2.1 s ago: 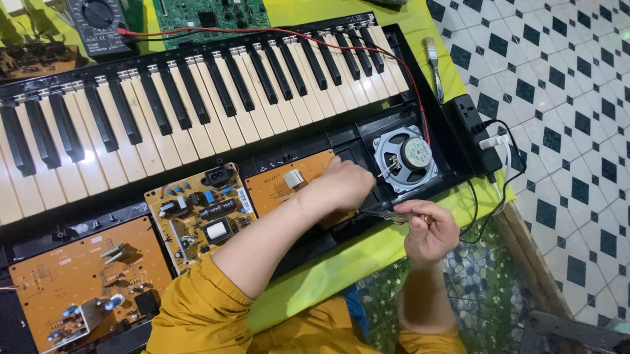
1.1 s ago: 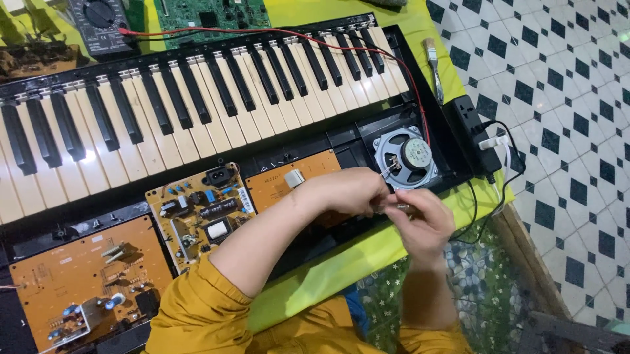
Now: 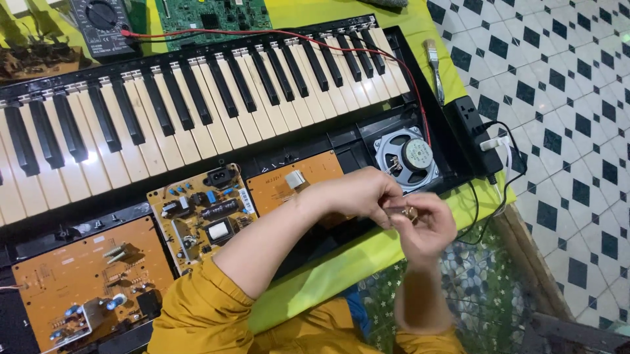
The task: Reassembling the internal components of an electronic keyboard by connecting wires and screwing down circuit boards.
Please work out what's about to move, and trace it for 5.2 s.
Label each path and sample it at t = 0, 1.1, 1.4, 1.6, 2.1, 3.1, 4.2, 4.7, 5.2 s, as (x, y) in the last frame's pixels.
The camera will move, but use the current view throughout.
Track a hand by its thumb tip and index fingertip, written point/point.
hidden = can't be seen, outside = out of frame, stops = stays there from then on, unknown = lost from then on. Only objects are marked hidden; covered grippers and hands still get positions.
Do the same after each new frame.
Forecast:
clear-handled screwdriver with brass cap: (396, 210) (394, 204) (395, 198) (400, 195) (392, 201) (364, 166) (341, 152) (358, 157) (357, 175)
left hand: (388, 230)/(387, 213) (388, 224)/(384, 212) (394, 220)/(389, 203) (396, 219)/(391, 201) (390, 223)/(382, 205) (268, 158)/(272, 154) (274, 159)/(274, 160) (300, 181)/(295, 172) (311, 186)/(305, 189)
right hand: (394, 216)/(413, 202) (396, 207)/(401, 191) (398, 194)/(409, 182) (402, 194)/(414, 184) (390, 207)/(387, 191) (382, 156)/(376, 157) (358, 137)/(358, 133) (372, 140)/(371, 137) (372, 153)/(371, 151)

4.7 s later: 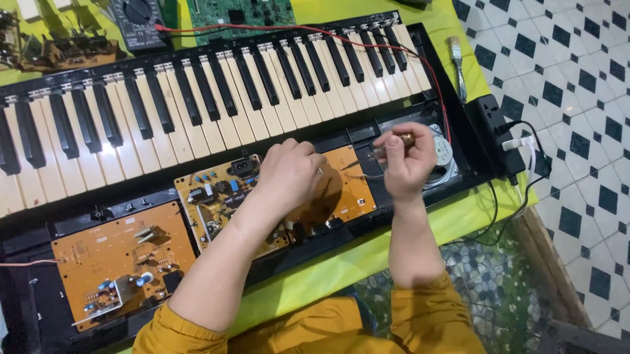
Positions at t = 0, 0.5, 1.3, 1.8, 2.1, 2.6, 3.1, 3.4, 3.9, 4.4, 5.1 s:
clear-handled screwdriver with brass cap: (379, 152) (378, 170) (379, 169) (378, 168) (380, 166) (381, 166) (380, 167) (383, 168) (380, 169) stops
left hand: (320, 174)/(315, 166) (330, 180)/(325, 183) (343, 179)/(340, 183) (343, 184)/(340, 183) (346, 183)/(343, 181) (349, 180)/(346, 179) (347, 180)/(344, 180) stops
right hand: (394, 135)/(393, 132) (393, 149)/(393, 147) (396, 147)/(396, 144) (396, 148)/(397, 145) (398, 146)/(398, 143) (398, 147)/(399, 144) (398, 146)/(398, 143) (402, 147)/(402, 144) (396, 150)/(396, 147) (369, 156)/(385, 146) (366, 167)/(375, 154)

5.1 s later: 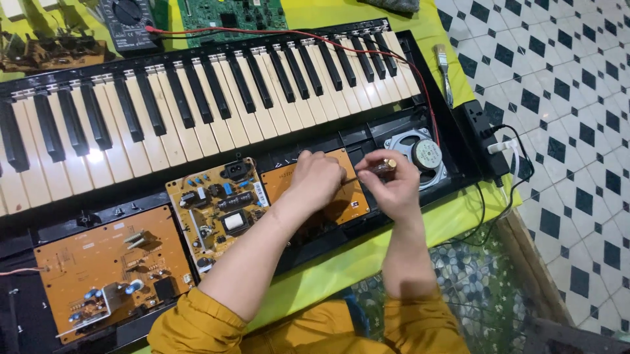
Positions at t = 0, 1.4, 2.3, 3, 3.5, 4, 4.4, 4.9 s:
left hand: (336, 185)/(335, 183) (344, 184)/(345, 179) (343, 186)/(340, 183) (353, 192)/(351, 187) (359, 189)/(360, 185) (362, 190)/(371, 172) (363, 187)/(368, 172) (364, 185)/(366, 175)
right hand: (359, 169)/(367, 156) (345, 177)/(358, 170) (346, 172)/(360, 172) (357, 173)/(367, 157) (364, 175)/(371, 162) (363, 173)/(373, 165) (362, 174)/(368, 160) (368, 178)/(372, 165)

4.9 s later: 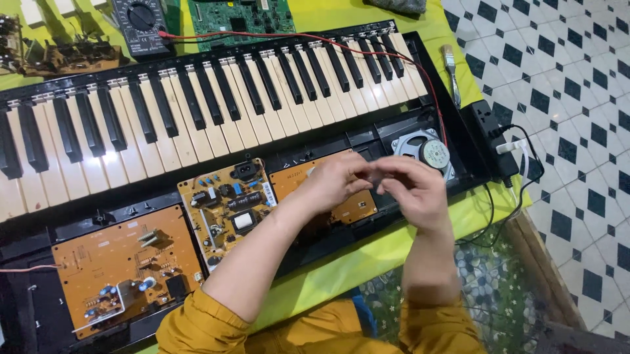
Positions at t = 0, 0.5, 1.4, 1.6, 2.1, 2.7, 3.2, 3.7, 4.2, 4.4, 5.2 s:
clear-handled screwdriver with brass cap: (372, 178) (377, 174) (371, 173) (372, 177) (363, 175) (412, 143) (333, 156) (339, 156) (393, 208) (390, 215) (384, 210)
left hand: (371, 185)/(372, 175) (374, 188)/(381, 174) (373, 188)/(373, 173) (373, 185)/(369, 180) (369, 184)/(369, 173) (339, 139)/(335, 110) (320, 126)/(323, 114) (319, 125)/(323, 114) (345, 196)/(353, 194) (345, 207)/(353, 206) (345, 212)/(346, 204)
right hand: (375, 177)/(378, 165) (375, 174)/(384, 163) (379, 161)/(392, 160) (371, 178)/(376, 164) (361, 170)/(369, 162) (422, 147)/(437, 142) (330, 158)/(339, 147) (343, 158)/(352, 147) (402, 208)/(415, 200) (399, 212)/(412, 202) (396, 205)/(407, 196)

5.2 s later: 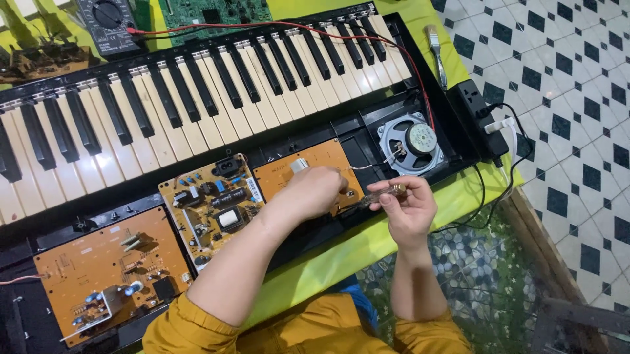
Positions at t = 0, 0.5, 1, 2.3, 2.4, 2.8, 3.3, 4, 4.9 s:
left hand: (333, 202)/(334, 195) (335, 206)/(334, 199) (340, 211)/(337, 198) (337, 202)/(336, 199) (336, 202)/(335, 199) (336, 211)/(332, 199) (341, 213)/(335, 201) (332, 202)/(330, 202) (330, 204)/(328, 203)

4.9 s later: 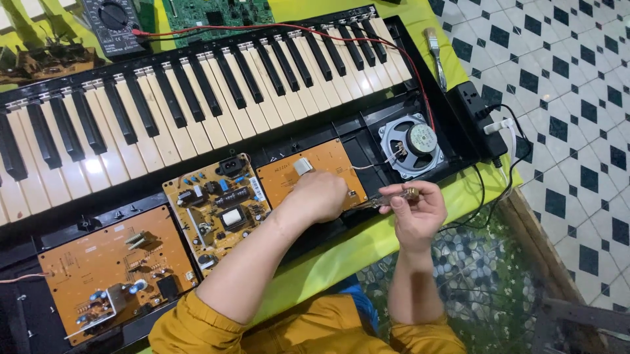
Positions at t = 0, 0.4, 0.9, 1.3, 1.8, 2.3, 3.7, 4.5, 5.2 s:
clear-handled screwdriver with brass cap: (381, 202) (377, 197) (380, 180) (377, 177) (378, 178) (377, 178) (376, 191) (366, 203) (368, 198)
left hand: (332, 203)/(330, 203) (333, 204)/(332, 202) (338, 203)/(334, 202) (339, 204)/(334, 200) (340, 208)/(335, 201) (337, 207)/(335, 203) (336, 203)/(334, 203) (339, 203)/(336, 202) (340, 207)/(346, 203)
right hand: (395, 195)/(408, 186) (388, 187)/(402, 177) (390, 164)/(402, 159) (386, 159)/(398, 155) (385, 160)/(398, 156) (385, 161)/(398, 158) (383, 180)/(396, 172) (366, 206)/(376, 191) (366, 197)/(383, 186)

